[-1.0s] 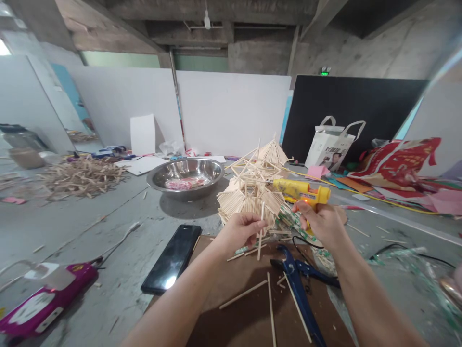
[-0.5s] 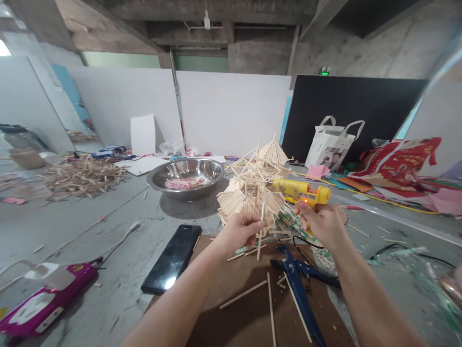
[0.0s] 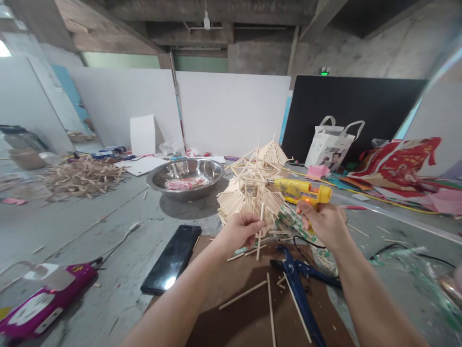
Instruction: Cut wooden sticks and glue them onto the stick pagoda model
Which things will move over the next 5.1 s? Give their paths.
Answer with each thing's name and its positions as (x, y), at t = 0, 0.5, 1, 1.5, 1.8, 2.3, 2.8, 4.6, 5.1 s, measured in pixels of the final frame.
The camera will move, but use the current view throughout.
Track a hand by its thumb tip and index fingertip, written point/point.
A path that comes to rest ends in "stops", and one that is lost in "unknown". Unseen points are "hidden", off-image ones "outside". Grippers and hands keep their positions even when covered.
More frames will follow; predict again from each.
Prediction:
yellow hot glue gun: (305, 194) (315, 197) (308, 200) (308, 201) (307, 200) (338, 185) (312, 200) hidden hidden
thin wooden stick: (260, 231) (256, 226) (256, 224) (255, 224) (254, 224) (255, 223) (255, 222) (259, 230) (258, 229)
right hand: (299, 202)/(298, 215) (314, 204)/(306, 213) (308, 211)/(304, 222) (307, 211)/(303, 221) (307, 210)/(305, 223) (337, 194)/(320, 198) (312, 210)/(306, 224) unknown

